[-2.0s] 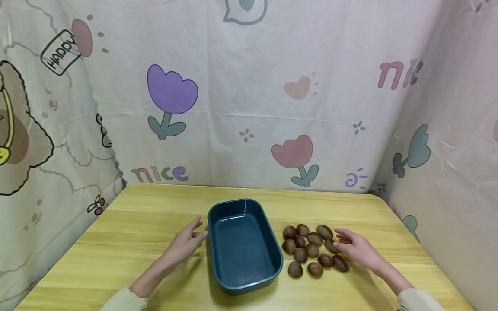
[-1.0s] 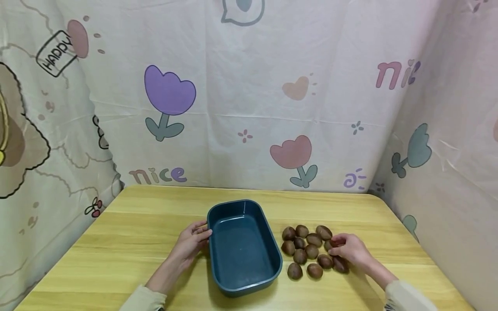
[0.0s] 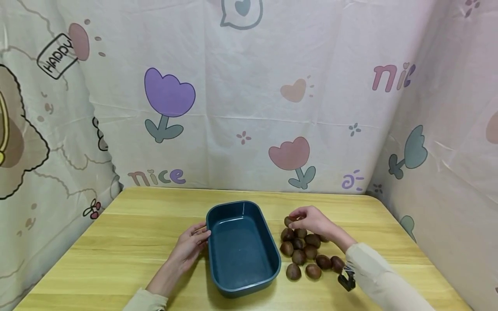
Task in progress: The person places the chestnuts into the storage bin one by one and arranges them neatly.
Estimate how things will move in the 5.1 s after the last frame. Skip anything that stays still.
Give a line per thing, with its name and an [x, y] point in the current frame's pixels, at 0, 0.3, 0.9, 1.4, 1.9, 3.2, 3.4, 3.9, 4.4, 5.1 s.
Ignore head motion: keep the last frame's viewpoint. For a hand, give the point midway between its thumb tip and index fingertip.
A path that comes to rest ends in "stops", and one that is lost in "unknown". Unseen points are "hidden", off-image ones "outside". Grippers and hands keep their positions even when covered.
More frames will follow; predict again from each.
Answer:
brown chestnut: [289, 221] [276, 214] [246, 200] [225, 200] [222, 214] [218, 224] stops
right hand: [286, 224] [272, 217] [242, 202] [220, 202] [216, 217] [211, 226] [213, 219] [227, 193] [252, 202] [294, 218]

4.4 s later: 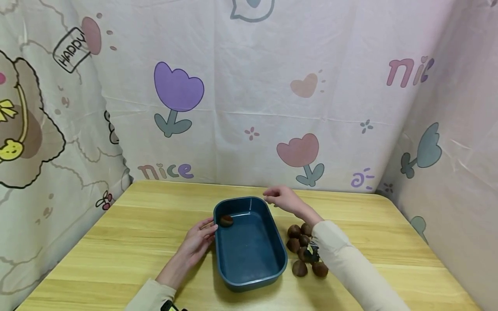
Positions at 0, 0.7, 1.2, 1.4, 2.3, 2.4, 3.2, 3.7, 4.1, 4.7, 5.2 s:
brown chestnut: [330, 232] [330, 232] [330, 232] [330, 232] [329, 231] [329, 231] [313, 216] [288, 204] [270, 195] [244, 189] [236, 205]
right hand: [259, 198] [301, 215] [319, 224] [323, 230] [326, 236] [326, 236] [308, 219] [283, 207] [263, 199] [238, 192] [230, 207]

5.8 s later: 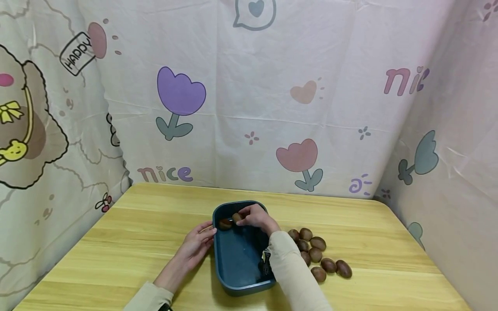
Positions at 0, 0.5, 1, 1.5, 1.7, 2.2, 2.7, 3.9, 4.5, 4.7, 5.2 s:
brown chestnut: [317, 244] [317, 244] [317, 244] [317, 244] [317, 244] [317, 244] [317, 244] [317, 243] [318, 242] [318, 240] [310, 222]
right hand: [232, 220] [232, 224] [232, 224] [233, 208] [238, 203] [269, 208] [290, 221] [314, 245] [314, 244] [314, 241] [305, 223]

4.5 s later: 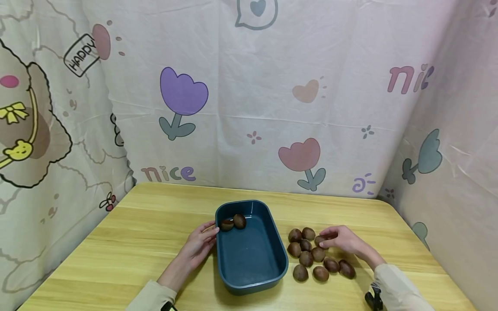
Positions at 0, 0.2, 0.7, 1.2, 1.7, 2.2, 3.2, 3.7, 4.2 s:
brown chestnut: [321, 241] [320, 239] [313, 222] [293, 209] [275, 198] [257, 193] [244, 215] [246, 215] [248, 218]
right hand: [316, 243] [317, 241] [308, 223] [289, 211] [271, 199] [252, 194] [240, 214] stops

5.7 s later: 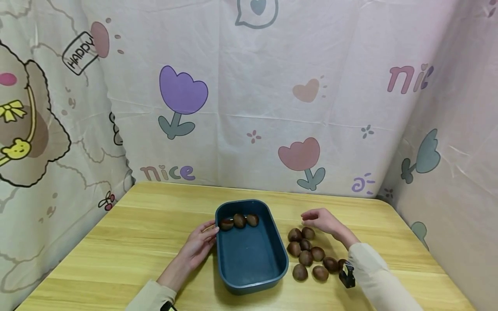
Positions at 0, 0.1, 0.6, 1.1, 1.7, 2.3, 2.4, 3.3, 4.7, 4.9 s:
brown chestnut: [308, 233] [308, 233] [308, 233] [307, 232] [305, 220] [287, 206] [285, 203] [236, 203] [225, 233] [225, 233]
right hand: [299, 222] [300, 226] [304, 236] [303, 236] [302, 224] [284, 209] [281, 206] [230, 205] [220, 237] [220, 236]

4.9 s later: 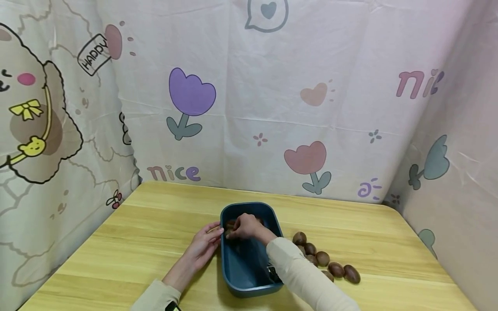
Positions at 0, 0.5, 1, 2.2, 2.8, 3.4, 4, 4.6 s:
brown chestnut: [300, 238] [300, 238] [300, 238] [300, 238] [298, 239] [296, 231] [288, 224] [276, 222]
right hand: [225, 237] [226, 233] [246, 197] [298, 235] [294, 240] [291, 232] [284, 223] [270, 222]

